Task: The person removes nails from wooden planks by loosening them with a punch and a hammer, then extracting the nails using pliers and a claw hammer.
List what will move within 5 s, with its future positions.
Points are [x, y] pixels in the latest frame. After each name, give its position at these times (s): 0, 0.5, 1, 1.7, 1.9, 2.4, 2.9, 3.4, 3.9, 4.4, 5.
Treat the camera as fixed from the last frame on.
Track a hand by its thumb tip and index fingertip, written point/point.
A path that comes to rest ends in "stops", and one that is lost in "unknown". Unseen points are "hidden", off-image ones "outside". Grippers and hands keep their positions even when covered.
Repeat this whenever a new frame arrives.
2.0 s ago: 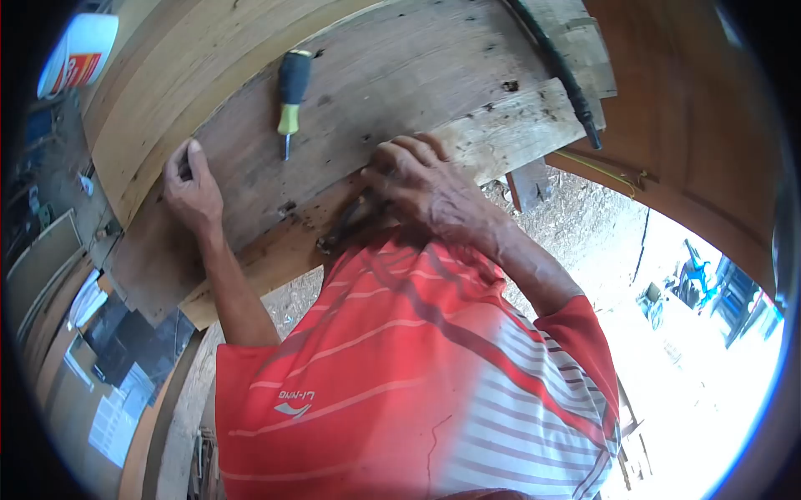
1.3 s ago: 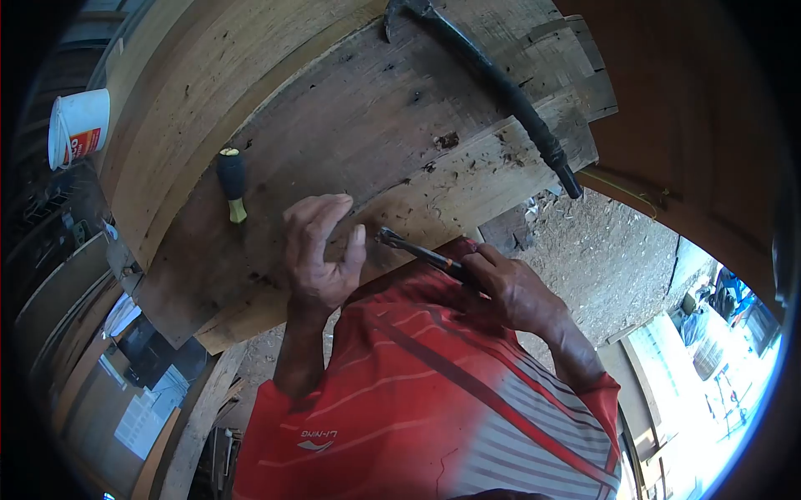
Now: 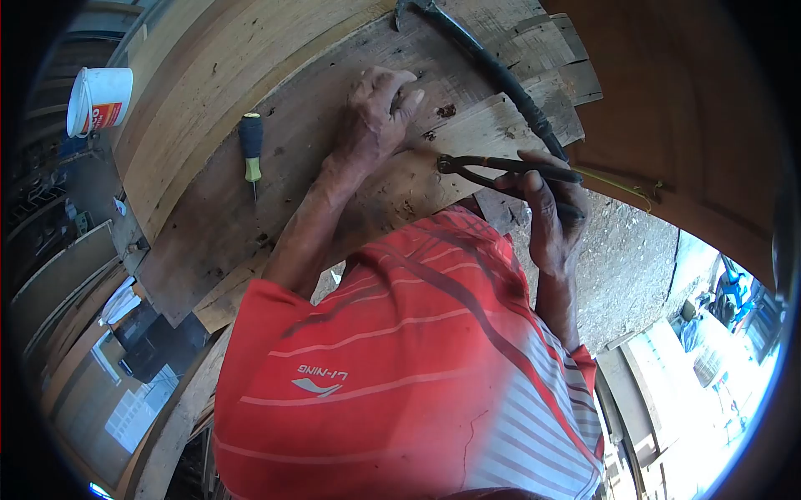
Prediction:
black long-handled pincers: [507, 177] [453, 97] [430, 108] [457, 145] [458, 141] [435, 138] [461, 119] [468, 148] [473, 153] [450, 136] [451, 78]
left hand: [411, 94]/[411, 81] [444, 108]/[449, 87] [423, 116]/[422, 97] [410, 127]/[432, 110] [436, 129]/[427, 115] [428, 134]/[417, 109] [437, 123]/[435, 86] [441, 142]/[436, 127] [453, 153]/[439, 134] [416, 140]/[399, 118] [429, 91]/[414, 69]
right hand: [532, 177]/[524, 153] [463, 101]/[429, 72] [422, 117]/[385, 98] [461, 195]/[392, 165] [450, 188]/[419, 159] [425, 163]/[396, 140] [496, 142]/[427, 111] [523, 199]/[423, 148] [529, 193]/[448, 159] [449, 52]/[419, 108] outside

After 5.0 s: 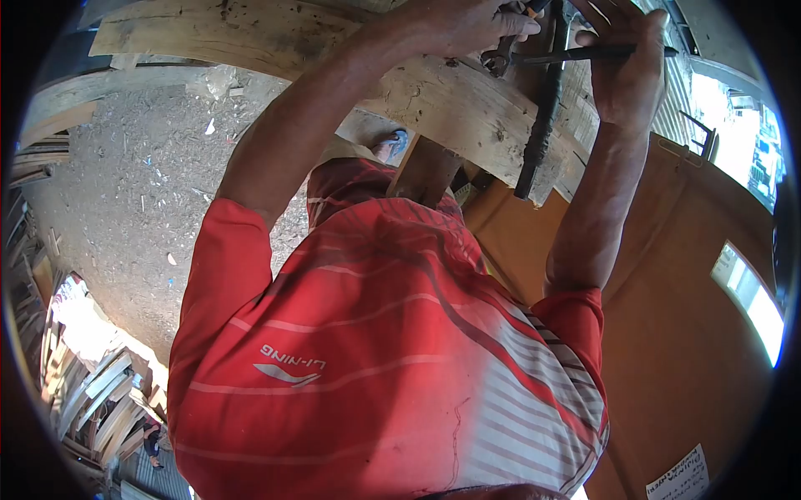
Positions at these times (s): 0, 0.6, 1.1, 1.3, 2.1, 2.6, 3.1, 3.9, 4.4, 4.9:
black long-handled pincers: [559, 40] [557, 40] [550, 33] [548, 28] [546, 20] [550, 25] [546, 20] [538, 1] [623, 106] [591, 172]
left hand: [538, 24]/[540, 8] [538, 25]/[537, 25] [532, 23]/[533, 16] [535, 23]/[534, 15] [537, 22]/[534, 11] [534, 25]/[532, 14] [535, 18]/[535, 0] outside [519, 53]/[527, 53] [506, 155]/[509, 152]
right hand: [671, 16]/outside [660, 28]/outside [646, 3]/outside outside outside outside outside unknown

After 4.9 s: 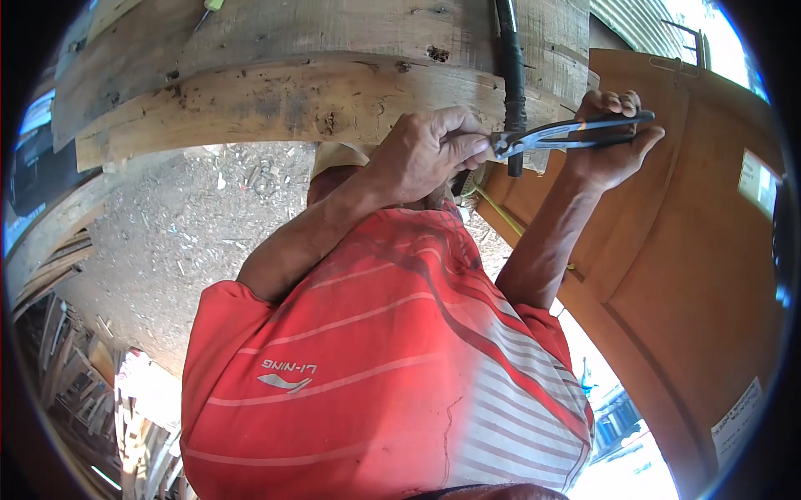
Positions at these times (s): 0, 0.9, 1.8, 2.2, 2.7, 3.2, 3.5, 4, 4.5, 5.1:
black long-handled pincers: [573, 132] outside outside outside outside outside outside outside outside hidden
black claw hammer: [512, 60] [512, 60] [619, 244] [569, 197] [499, 117] [509, 123] [507, 119] [507, 116] stops
black and yellow screwdriver punch: [212, 6] [212, 6] [212, 6] [212, 6] [212, 6] outside outside outside outside outside
left hand: [480, 145]/[484, 139] [285, 101]/[279, 88] [514, 124]/[548, 79] [488, 127]/[522, 101] outside [271, 12]/outside [274, 6]/outside [274, 5]/outside outside outside
right hand: [668, 138]/[635, 98] outside [602, 208]/[591, 208] [533, 179]/[525, 182] [460, 124]/[460, 145] [468, 123]/[465, 140] [467, 124]/[463, 143] [470, 121]/[464, 141] stops

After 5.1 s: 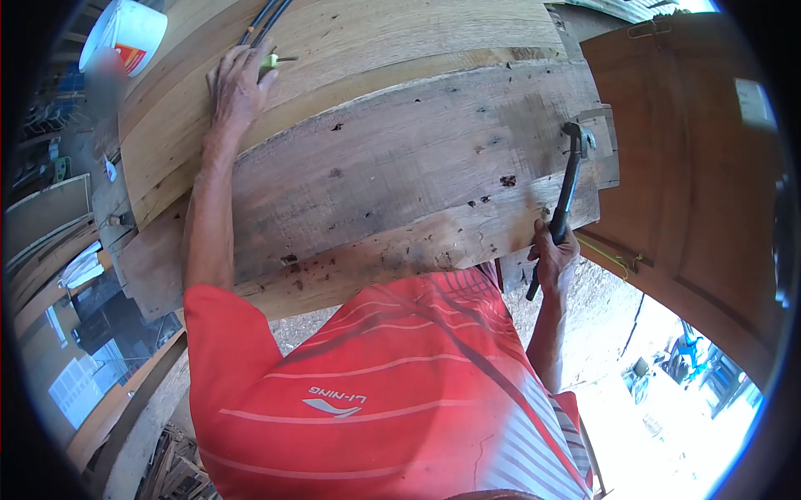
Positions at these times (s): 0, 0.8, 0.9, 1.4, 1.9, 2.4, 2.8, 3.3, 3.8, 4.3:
black long-handled pincers: [260, 26] [281, 48] stops
black claw hammer: [563, 200] [537, 160] [519, 151] [491, 141] [497, 150] [543, 191] [516, 175] stops
black and yellow screwdriver punch: [260, 64] [313, 107] [315, 107] [319, 108] [321, 103] [335, 150] [338, 155] stops
left hand: [274, 72]/[269, 43] [299, 81]/[298, 73] [300, 81]/[298, 74] [306, 79]/[303, 75] [315, 81]/[305, 66] [365, 182]/[351, 143] [361, 189]/[357, 144] stops
right hand: [541, 219]/[542, 232] [516, 182]/[516, 182] [498, 173]/[499, 173] [473, 164]/[476, 174] [484, 170]/[485, 179] [530, 203]/[521, 206] [500, 189]/[500, 197] stops

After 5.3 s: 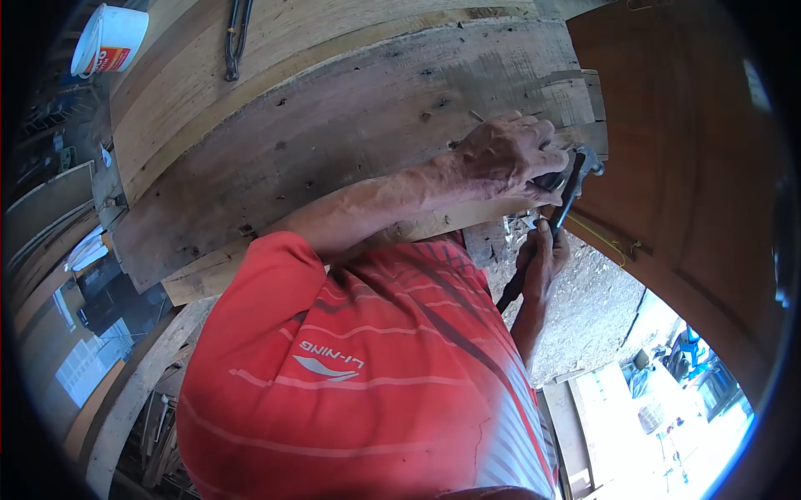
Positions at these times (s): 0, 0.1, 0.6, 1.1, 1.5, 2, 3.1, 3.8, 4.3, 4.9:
black claw hammer: [558, 217] [566, 224] [576, 212] [591, 208] [547, 180] [552, 186] [570, 199] [559, 205] [646, 207] [666, 249]
black and yellow screwdriver punch: [528, 162] [528, 149] [525, 123] [527, 117] [521, 94] [528, 98] [529, 97] [466, 23] [510, 62] [517, 78]
left hand: [550, 198]/[555, 165] [554, 180]/[552, 147] [552, 140]/[538, 108] [546, 130]/[532, 105] [534, 109]/[520, 85] [539, 114]/[520, 88] [546, 110]/[536, 73] [504, 29]/[486, 17] [532, 94]/[520, 59] [532, 103]/[524, 69]
right hand: [545, 220]/[536, 226] [553, 226]/[543, 230] [558, 219]/[549, 222] [578, 211]/[572, 205] [543, 199]/[533, 202] [535, 201]/[525, 212] [565, 203]/[545, 212] [551, 205]/[536, 212] [634, 212]/[612, 189] [651, 226]/[625, 202]

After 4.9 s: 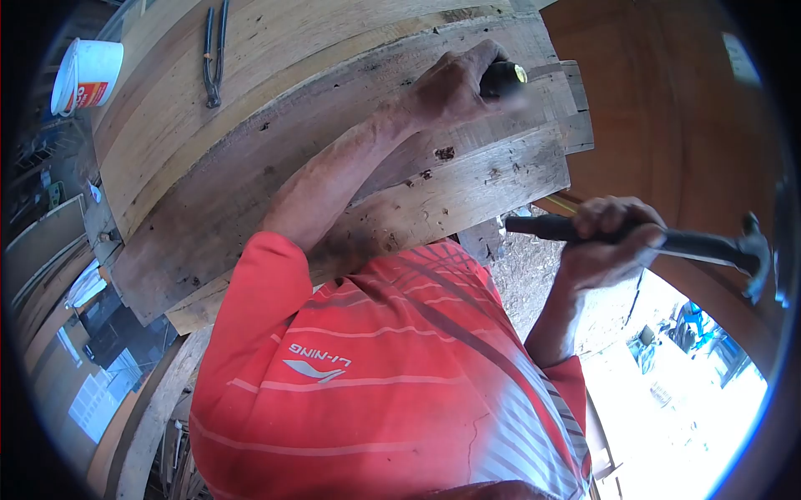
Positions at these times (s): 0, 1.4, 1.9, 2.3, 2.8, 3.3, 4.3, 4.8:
black claw hammer: [657, 240] [561, 202] [510, 156] [526, 151] [486, 148] [410, 152] [529, 209] [529, 194]
black and yellow screwdriver punch: [498, 81] [373, 84] [377, 101] [376, 92] [381, 96] [381, 97] [365, 104] [369, 119]
left hand: [515, 105]/[504, 71] [401, 92]/[384, 70] [409, 109]/[392, 90] [405, 103]/[387, 87] [409, 105]/[387, 95] [410, 108]/[393, 86] [379, 104]/[368, 87] [388, 119]/[366, 107]
right hand: [641, 219]/[614, 197] [550, 201]/[536, 214] [470, 229]/[501, 191] [466, 234]/[502, 181] [430, 225]/[469, 199] [416, 196]/[449, 179] [520, 208]/[514, 220] [517, 204]/[515, 214]

